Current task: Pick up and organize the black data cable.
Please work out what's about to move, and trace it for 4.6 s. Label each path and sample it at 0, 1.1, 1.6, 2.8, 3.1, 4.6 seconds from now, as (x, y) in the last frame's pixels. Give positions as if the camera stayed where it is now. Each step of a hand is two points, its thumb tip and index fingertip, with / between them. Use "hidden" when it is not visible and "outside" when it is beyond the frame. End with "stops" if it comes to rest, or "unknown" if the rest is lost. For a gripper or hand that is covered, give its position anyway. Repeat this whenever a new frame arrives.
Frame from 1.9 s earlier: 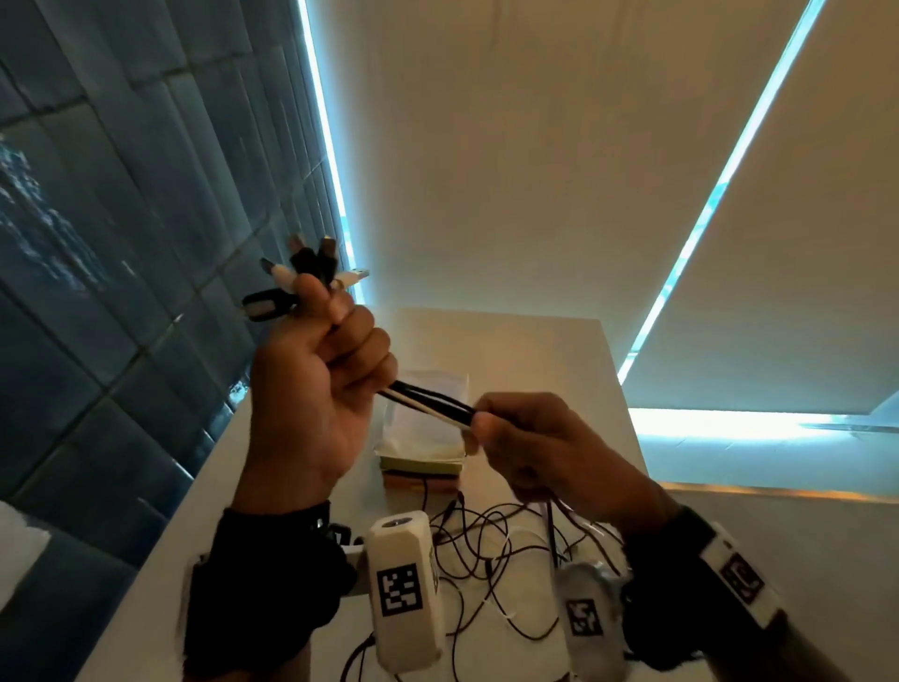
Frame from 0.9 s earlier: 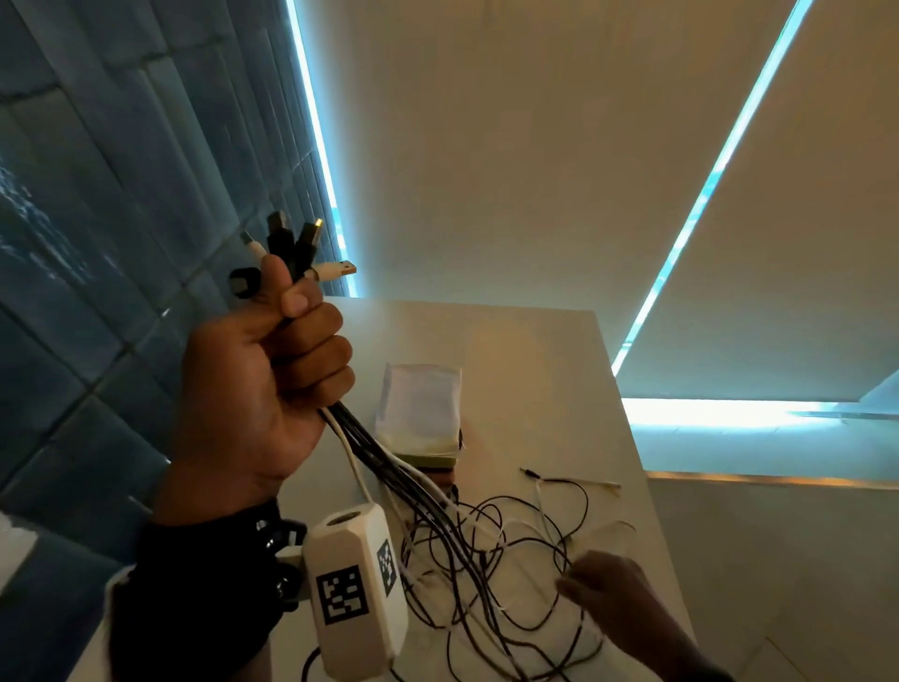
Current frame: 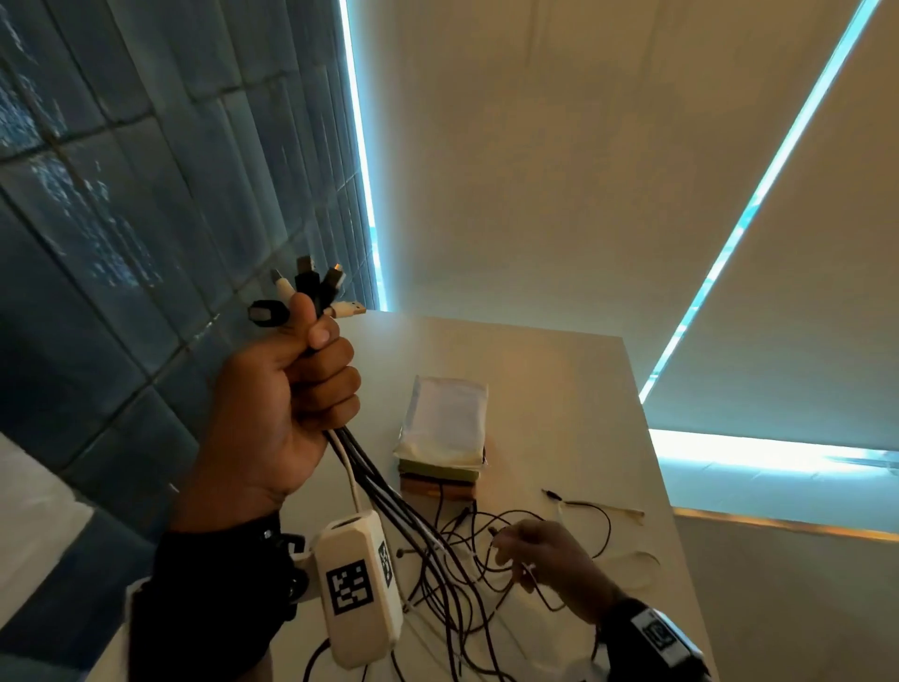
bundle of black and white cables: (362, 468) (427, 464) (411, 441) (417, 430) (401, 436) (393, 433)
black data cable: (492, 541) (484, 457) (429, 422) (432, 388) (427, 401) (426, 405)
left hand: (303, 300)/(313, 349) (434, 338)/(450, 370) (370, 314)/(384, 345) (365, 294)/(385, 328) (359, 301)/(373, 337) (351, 304)/(366, 329)
right hand: (500, 546)/(497, 551) (446, 376)/(438, 396) (450, 433)/(449, 457) (444, 425)/(443, 445) (453, 432)/(447, 448) (460, 447)/(456, 464)

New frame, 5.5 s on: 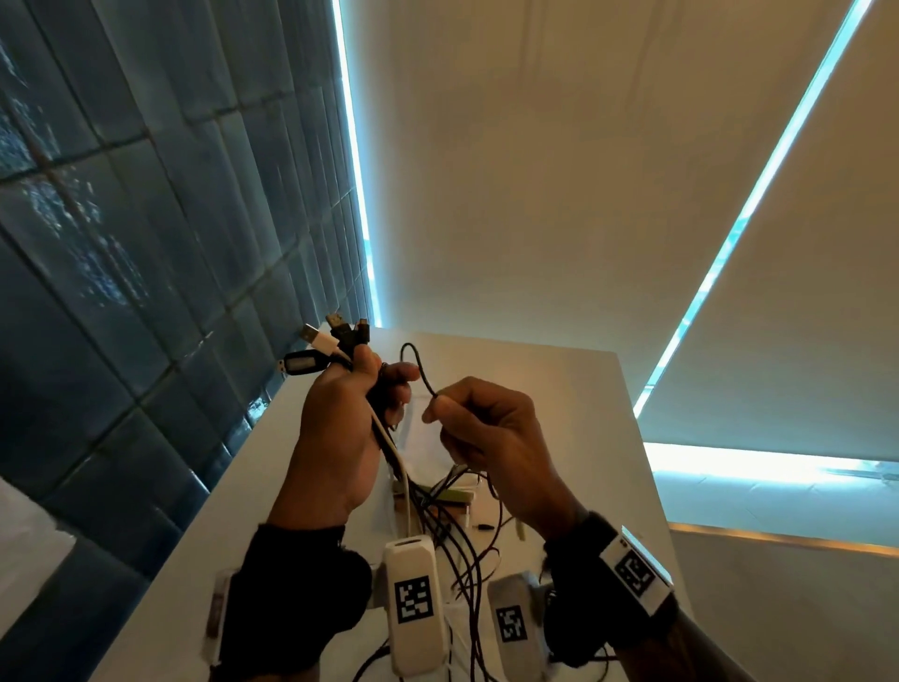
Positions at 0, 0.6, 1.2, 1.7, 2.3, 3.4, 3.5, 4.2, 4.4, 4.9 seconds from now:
bundle of black and white cables: (398, 468) (395, 454) (376, 464) (401, 474) (412, 457) (400, 466) (408, 472) (401, 461) (400, 465) (399, 474)
black data cable: (423, 377) (425, 441) (425, 456) (481, 393) (450, 406) (448, 387) (443, 368) (428, 449) (431, 456) (436, 473)
left hand: (363, 345)/(382, 359) (351, 332)/(364, 357) (330, 335)/(342, 363) (385, 359)/(404, 369) (380, 338)/(390, 365) (379, 358)/(394, 366) (392, 365)/(411, 370) (361, 349)/(368, 372) (362, 357)/(368, 381) (362, 369)/(367, 391)
right hand: (442, 401)/(432, 418) (445, 463)/(444, 487) (476, 492)/(475, 514) (470, 403)/(459, 416) (450, 434)/(458, 462) (479, 412)/(477, 421) (465, 405)/(462, 413) (452, 464)/(452, 496) (459, 470)/(467, 507) (476, 501)/(477, 526)

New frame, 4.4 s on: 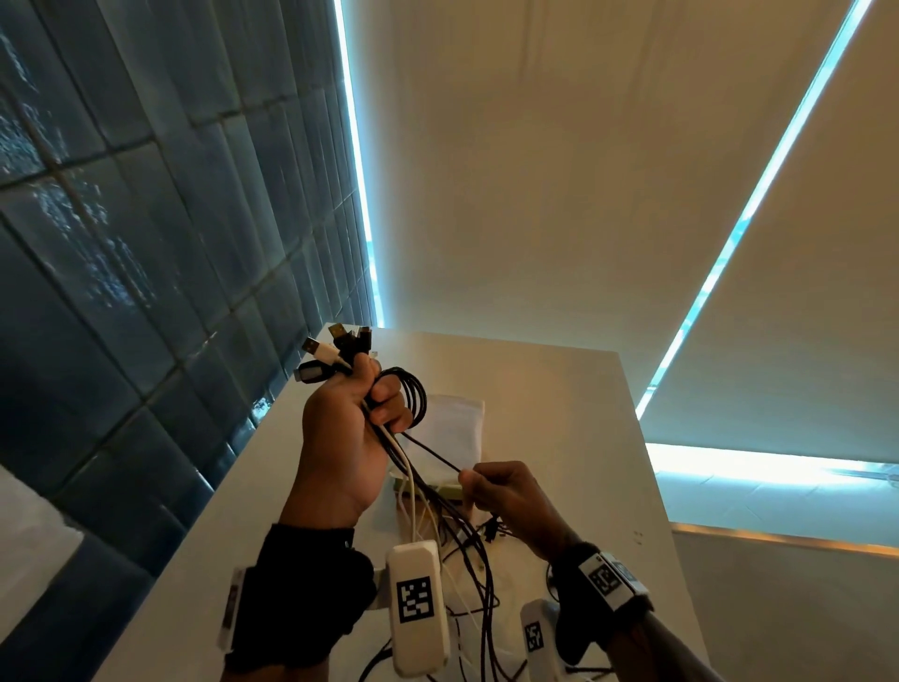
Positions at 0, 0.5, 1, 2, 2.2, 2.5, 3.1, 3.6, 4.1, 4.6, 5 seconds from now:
bundle of black and white cables: (402, 461) (401, 470) (419, 489) (405, 461) (403, 474) (431, 497) (438, 494) (445, 489) (455, 479) (462, 480) (463, 478)
black data cable: (433, 453) (437, 469) (451, 393) (435, 423) (451, 427) (481, 454) (467, 425) (474, 398) (484, 401) (501, 376) (480, 378)
left hand: (365, 355)/(371, 378) (364, 367)/(369, 388) (412, 380)/(432, 390) (371, 352)/(379, 373) (405, 356)/(399, 379) (479, 410)/(458, 425) (457, 395)/(453, 380) (454, 385)/(461, 385) (475, 404)/(481, 402) (493, 401)/(480, 408) (490, 391)/(479, 380)
right hand: (460, 467)/(469, 504) (478, 498)/(478, 522) (466, 403)/(458, 410) (485, 437)/(468, 432) (490, 423)/(484, 429) (488, 407)/(481, 418) (483, 422)/(484, 412) (453, 436)/(460, 440) (498, 413)/(499, 423) (527, 377)/(522, 393) (509, 395)/(495, 408)

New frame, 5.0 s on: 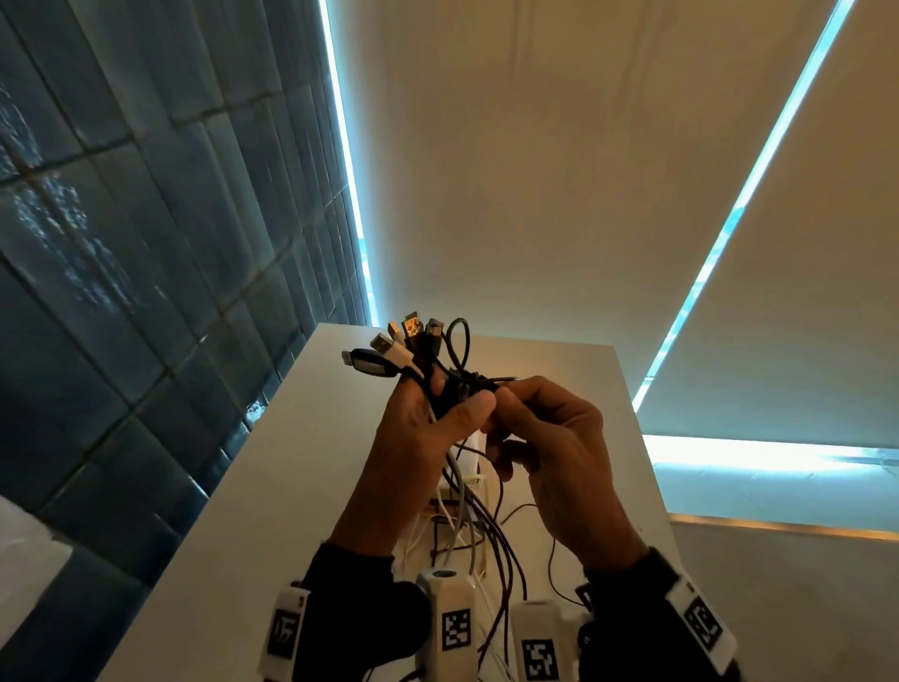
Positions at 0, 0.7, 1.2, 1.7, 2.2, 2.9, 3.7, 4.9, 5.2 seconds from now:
bundle of black and white cables: (458, 485) (453, 482) (457, 509) (446, 506) (448, 482) (420, 459) (448, 468) (378, 452) (368, 439)
black data cable: (473, 381) (481, 400) (490, 397) (505, 378) (503, 361) (484, 408) (492, 400) (439, 421) (473, 422)
left hand: (484, 395)/(472, 382) (470, 399)/(473, 401) (481, 388)/(467, 387) (458, 389)/(451, 401) (461, 379)/(446, 396) (419, 359)/(410, 376) (460, 369)/(444, 393) (343, 339)/(323, 365) (328, 328)/(310, 352)
right hand: (504, 399)/(489, 412) (495, 439)/(494, 451) (495, 411)/(513, 388) (571, 359)/(563, 364) (571, 359)/(570, 339) (548, 464)/(549, 474) (501, 392)/(500, 366) (550, 432)/(552, 468) (639, 451)/(631, 476)

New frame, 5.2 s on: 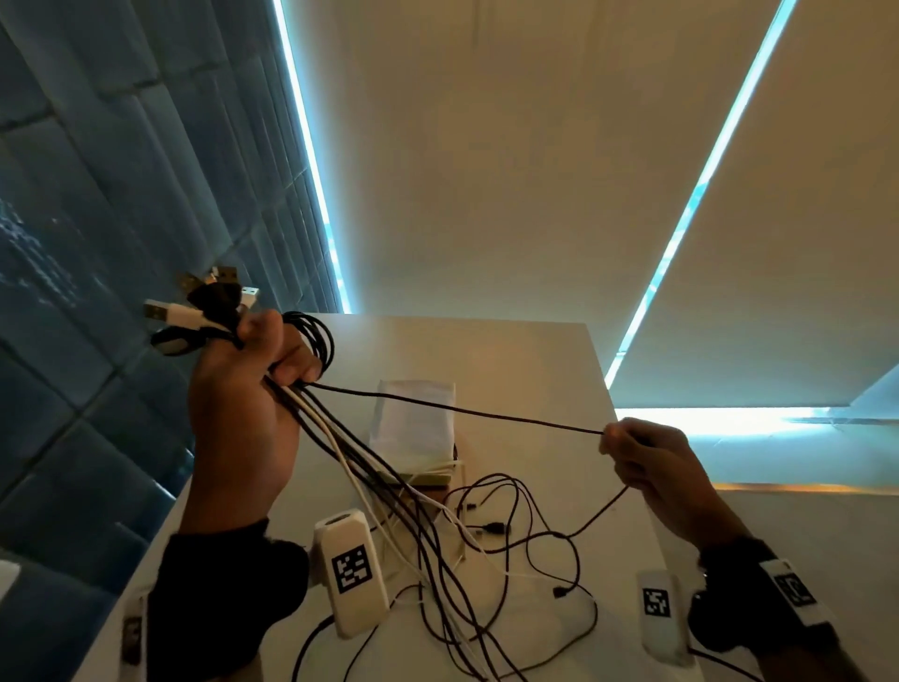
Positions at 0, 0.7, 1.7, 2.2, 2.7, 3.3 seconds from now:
bundle of black and white cables: (330, 433) (388, 459) (329, 452) (333, 477) (324, 456) (307, 460)
black data cable: (442, 408) (438, 380) (373, 438) (359, 359) (354, 437) (362, 443)
left hand: (281, 317)/(260, 344) (396, 350)/(383, 365) (285, 326)/(264, 350) (326, 344)/(317, 379) (279, 335)/(255, 358) (249, 324)/(216, 354)
right hand: (611, 427)/(603, 452) (495, 376)/(491, 389) (449, 474)/(447, 494) (395, 389)/(393, 399) (406, 459)/(402, 476) (438, 466)/(443, 492)

